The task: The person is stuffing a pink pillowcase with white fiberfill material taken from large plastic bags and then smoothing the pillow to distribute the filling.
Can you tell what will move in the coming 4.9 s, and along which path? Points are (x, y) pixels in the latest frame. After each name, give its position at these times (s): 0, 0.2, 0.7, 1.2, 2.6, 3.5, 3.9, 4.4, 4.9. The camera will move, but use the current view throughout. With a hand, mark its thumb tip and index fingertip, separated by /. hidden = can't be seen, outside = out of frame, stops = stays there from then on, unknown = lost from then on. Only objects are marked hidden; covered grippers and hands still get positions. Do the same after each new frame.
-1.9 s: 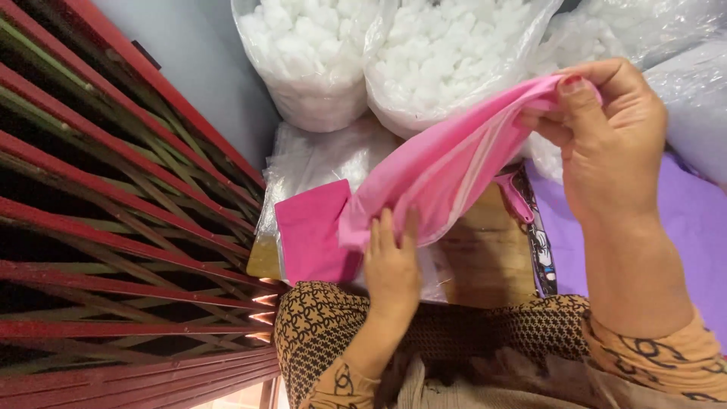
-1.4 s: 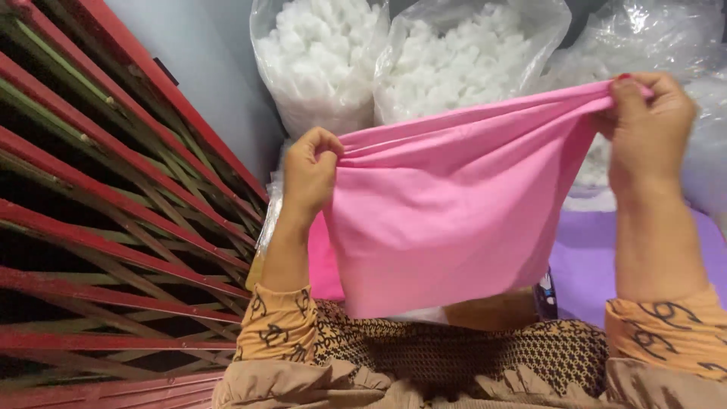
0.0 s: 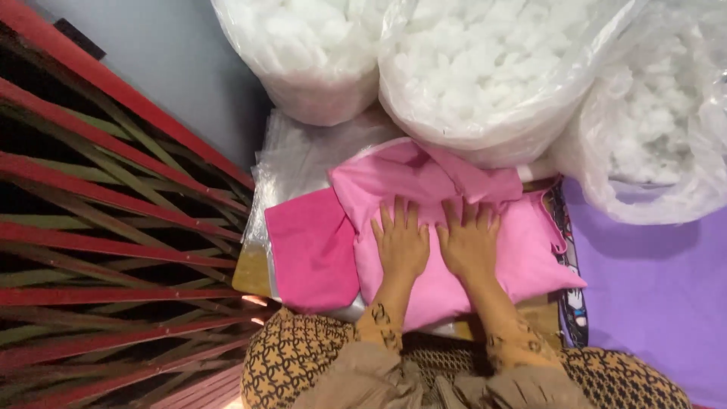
light pink pillowcase: (449, 233) (451, 239) (444, 227) (447, 229) (499, 190) (514, 221) (508, 221) (536, 214) (480, 218)
left hand: (425, 227)/(412, 203) (428, 233)/(413, 212) (438, 254)/(414, 230) (429, 222)/(417, 198) (311, 175)/(319, 139) (402, 199)/(401, 154) (394, 218)/(407, 169) (323, 252)/(316, 191) (352, 204)/(335, 151)
right hand: (440, 224)/(449, 202) (455, 228)/(456, 215) (463, 244)/(473, 225) (437, 219)/(445, 192) (704, 154)/(701, 160) (653, 228)/(638, 211) (623, 222)/(618, 214) outside (665, 183)/(709, 169)

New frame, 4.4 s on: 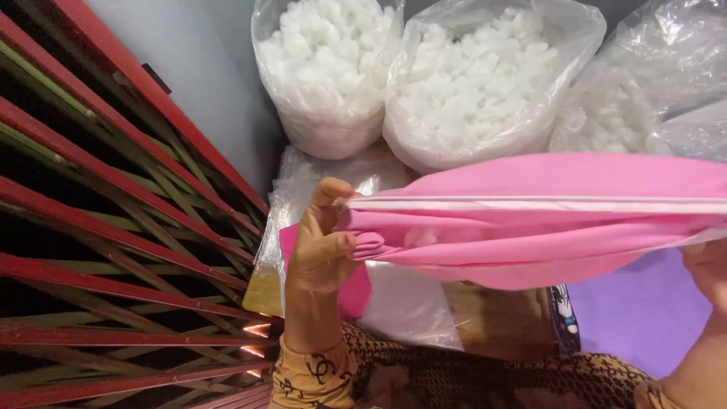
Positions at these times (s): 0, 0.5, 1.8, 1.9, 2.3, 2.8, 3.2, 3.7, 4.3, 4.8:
light pink pillowcase: (523, 222) (478, 229) (505, 253) (508, 258) (510, 264) (490, 256) (488, 265) (494, 263) (471, 259) (483, 243)
left hand: (356, 243)/(350, 196) (373, 214)/(360, 174) (408, 235)/(413, 205) (407, 233)/(409, 236) (391, 205)/(404, 211) (393, 225)/(401, 218) (389, 235)/(398, 218) (478, 262)/(479, 234) (449, 261)/(449, 234) (475, 219)/(468, 198)
right hand: (690, 251)/(695, 233) (623, 202)/(652, 188) (609, 254)/(593, 247) (620, 242)/(603, 244) (624, 234)/(613, 203) (574, 242)/(562, 223) (547, 280)/(548, 212) (563, 254)/(561, 227) (476, 261)/(484, 237) (479, 233)/(486, 208)

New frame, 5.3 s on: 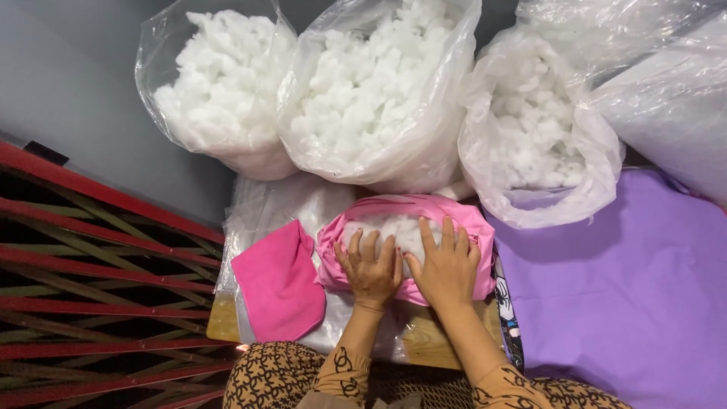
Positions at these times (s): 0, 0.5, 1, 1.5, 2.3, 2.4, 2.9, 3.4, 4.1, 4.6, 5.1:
clump of white fiberfill: hidden hidden hidden hidden hidden hidden (535, 151) (543, 152) (507, 171) (383, 236) (398, 237)
left hand: (396, 250)/(393, 237) (403, 246)/(399, 224) (391, 238)/(387, 223) (384, 242)/(382, 220) (530, 140)/(537, 112) (532, 124)/(540, 101) (534, 148)/(518, 132) (518, 172)/(522, 127) (485, 167)/(490, 152) (351, 233)/(350, 214) (376, 235)/(378, 215)
right hand: (409, 255)/(422, 219) (407, 244)/(412, 215) (421, 239)/(427, 213) (401, 241)/(406, 215) (536, 141)/(543, 117) (530, 153)/(535, 113) (528, 172)/(542, 139) (535, 179)/(560, 124) (508, 187)/(522, 137) (398, 235)/(397, 210) (423, 226)/(420, 212)

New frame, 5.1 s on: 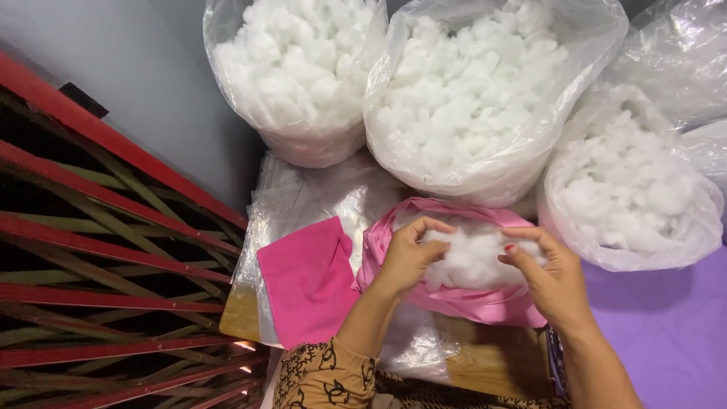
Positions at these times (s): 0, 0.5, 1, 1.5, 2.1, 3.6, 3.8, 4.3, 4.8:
clump of white fiberfill: (475, 254) (464, 253) (453, 252) hidden hidden hidden hidden hidden hidden
left hand: (447, 247)/(449, 226) (455, 243)/(454, 226) (439, 293)/(443, 247) (402, 246)/(409, 216) (455, 248)/(457, 241) (415, 242)/(421, 229) (443, 246)/(452, 216) (437, 290)/(435, 250) (431, 267)/(424, 235)
right hand: (509, 247)/(506, 232) (482, 255)/(476, 244) (467, 275)/(454, 252) (505, 249)/(503, 215) (490, 248)/(484, 226) (465, 261)/(463, 238) (455, 245)/(458, 222) (453, 296)/(455, 254) (458, 267)/(465, 230)

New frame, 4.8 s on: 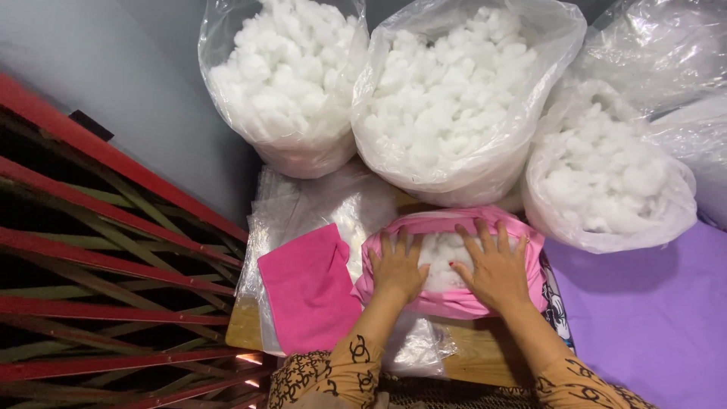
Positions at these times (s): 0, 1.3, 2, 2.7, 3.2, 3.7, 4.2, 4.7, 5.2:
clump of white fiberfill: hidden (625, 195) (510, 233) (451, 247) hidden hidden hidden hidden hidden
clump of white fiberfill: hidden hidden hidden hidden hidden (609, 185) (598, 196) (457, 252) (443, 265)
left hand: (428, 266)/(419, 236) (605, 174)/(601, 169) (499, 242)/(497, 207) (452, 262)/(447, 228) (523, 242)/(528, 205) (582, 171)/(584, 174) (567, 185)/(564, 181) (427, 247)/(439, 235) (438, 272)/(427, 276)
right hand: (454, 264)/(458, 229) (636, 195)/(637, 183) (528, 234)/(511, 208) (450, 258)/(450, 233) (572, 201)/(589, 172) (617, 184)/(612, 174) (610, 201)/(616, 176) (474, 258)/(467, 229) (450, 278)/(447, 248)

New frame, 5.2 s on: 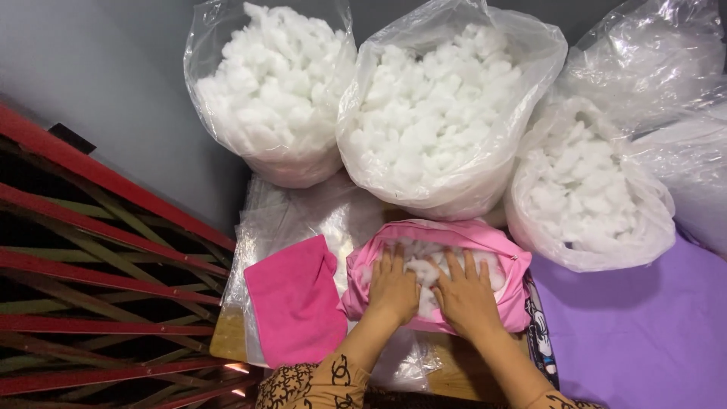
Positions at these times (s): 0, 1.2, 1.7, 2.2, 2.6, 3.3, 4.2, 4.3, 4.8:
clump of white fiberfill: hidden hidden (586, 196) (569, 204) (640, 178) (452, 269) stops
left hand: (420, 283)/(410, 286) (490, 257)/(492, 222) (565, 183)/(566, 182) (560, 197)/(547, 202) (606, 175)/(616, 165) (440, 279)/(435, 262) (429, 257)/(424, 244) (433, 262)/(429, 247) (425, 273)/(431, 250)
right hand: (432, 289)/(430, 259) (537, 215)/(550, 189) (590, 202)/(589, 198) (579, 209)/(573, 204) (649, 192)/(658, 173) (473, 259)/(472, 227) (481, 258)/(482, 241) (456, 276)/(457, 239) (462, 272)/(463, 241)

